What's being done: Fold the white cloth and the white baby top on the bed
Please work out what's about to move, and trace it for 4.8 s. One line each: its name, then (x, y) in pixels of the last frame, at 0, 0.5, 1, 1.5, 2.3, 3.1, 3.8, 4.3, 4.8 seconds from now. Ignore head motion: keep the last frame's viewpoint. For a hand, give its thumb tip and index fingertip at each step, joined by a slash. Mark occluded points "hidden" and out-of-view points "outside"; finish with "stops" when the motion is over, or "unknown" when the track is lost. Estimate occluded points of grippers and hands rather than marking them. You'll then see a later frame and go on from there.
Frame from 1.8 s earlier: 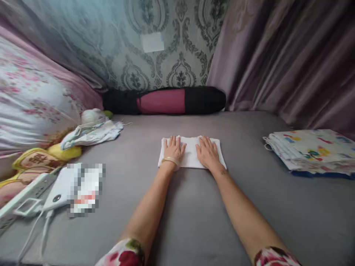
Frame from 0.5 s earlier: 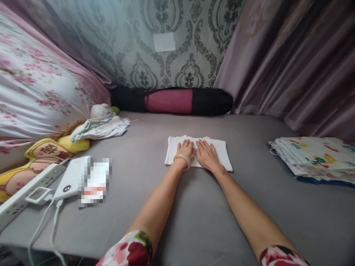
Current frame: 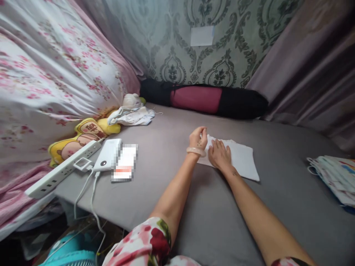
left hand: (205, 129)/(208, 128) (205, 123)/(207, 124) (197, 143)/(201, 142) (194, 134)/(197, 133) (187, 132)/(190, 130) (205, 147)/(208, 141) (211, 146)/(206, 140) (208, 144)/(203, 138) (203, 142)/(198, 137)
right hand: (211, 147)/(212, 141) (211, 147)/(212, 141) (204, 146)/(207, 140) (195, 144)/(199, 138) (187, 146)/(188, 137) (210, 148)/(210, 141) (225, 150)/(226, 143) (229, 151)/(230, 144) (235, 152)/(238, 147)

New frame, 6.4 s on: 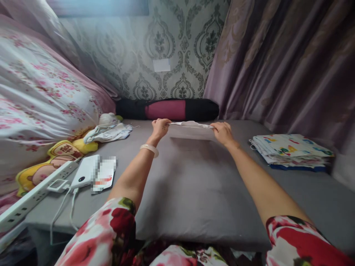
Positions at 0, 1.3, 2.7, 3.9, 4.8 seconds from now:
folded white cloth: (191, 125) (190, 150) stops
left hand: (168, 125)/(172, 123) (163, 156)/(170, 156) (185, 146)/(182, 142) (176, 143)/(173, 140) (185, 145)/(181, 140)
right hand: (214, 128)/(209, 127) (215, 161)/(207, 160) (193, 147)/(191, 142) (205, 145)/(208, 141) (197, 145)/(201, 141)

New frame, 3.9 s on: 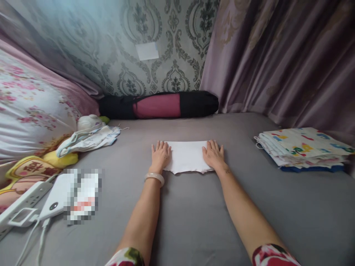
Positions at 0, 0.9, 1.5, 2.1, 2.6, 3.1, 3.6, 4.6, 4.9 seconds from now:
left hand: (170, 148)/(168, 143) (182, 149)/(176, 142) (186, 152)/(182, 145) (176, 149)/(177, 144) (159, 146)/(161, 141) (149, 147)/(148, 143) (147, 148)/(146, 144) (160, 146)/(162, 142) (166, 148)/(169, 144)
right hand: (204, 147)/(208, 142) (196, 148)/(199, 142) (191, 151)/(193, 144) (186, 152)/(187, 145) (178, 151)/(181, 144) (169, 151)/(173, 144) (162, 151)/(167, 143) (170, 151)/(172, 144) (171, 154)/(174, 146)

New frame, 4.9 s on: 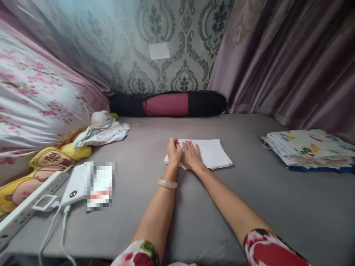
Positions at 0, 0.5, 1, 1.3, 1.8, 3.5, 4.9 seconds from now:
folded white cloth: (198, 153) (198, 153) (198, 153) (198, 153) (198, 153) (203, 155) (339, 134)
left hand: (176, 145)/(179, 141) (184, 148)/(185, 143) (187, 149)/(187, 145) (191, 150)/(189, 144) (190, 151)/(188, 144) (182, 143)/(177, 144) (300, 128)/(290, 132)
right hand: (181, 151)/(183, 143) (191, 149)/(191, 142) (193, 148)/(193, 142) (200, 149)/(200, 142) (203, 148)/(203, 142) (225, 151)/(224, 149) outside

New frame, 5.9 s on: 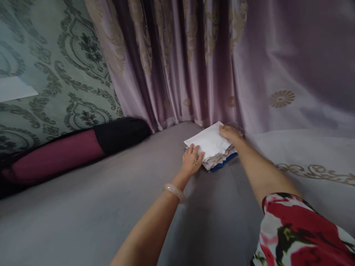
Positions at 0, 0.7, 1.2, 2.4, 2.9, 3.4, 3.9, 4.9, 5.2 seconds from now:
folded white cloth: (210, 142) (215, 135) stops
white baby top with blue trim: outside outside outside outside outside (67, 216) (98, 213) (110, 212) (112, 208)
left hand: (203, 154)/(200, 148) (91, 159)/(102, 150) (40, 197)/(47, 191) outside outside (11, 221)/(25, 219) (64, 209)/(68, 200) (65, 211)/(71, 210) (63, 227)/(75, 217)
right hand: (220, 125)/(222, 127) (94, 230)/(84, 242) outside/(53, 265) outside/(74, 246) outside/(71, 248) (90, 214)/(104, 192) (115, 192)/(117, 189) (115, 186)/(122, 184) (121, 181)/(131, 178)

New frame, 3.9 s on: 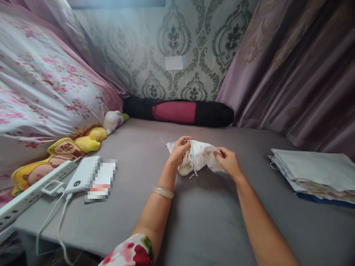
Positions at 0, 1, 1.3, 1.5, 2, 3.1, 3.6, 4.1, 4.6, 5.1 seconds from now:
white baby top with blue trim: (199, 157) (204, 161) (206, 160) (207, 159) (205, 162) (209, 134) (208, 146) (211, 144) (209, 151) (207, 141)
left hand: (194, 143)/(192, 140) (190, 144)/(190, 146) (191, 151)/(192, 151) (193, 155)/(193, 152) (189, 148)/(189, 148) (193, 115)/(189, 116) (191, 121)/(188, 123) (195, 125)/(193, 126) (194, 118)/(191, 119) (192, 112)/(189, 114)
right hand: (216, 152)/(213, 151) (216, 149)/(215, 151) (221, 148)/(220, 151) (222, 148)/(222, 150) (224, 153)/(223, 152) (240, 121)/(234, 123) (239, 135)/(234, 135) (237, 134)/(232, 134) (239, 126)/(233, 126) (234, 118)/(231, 121)

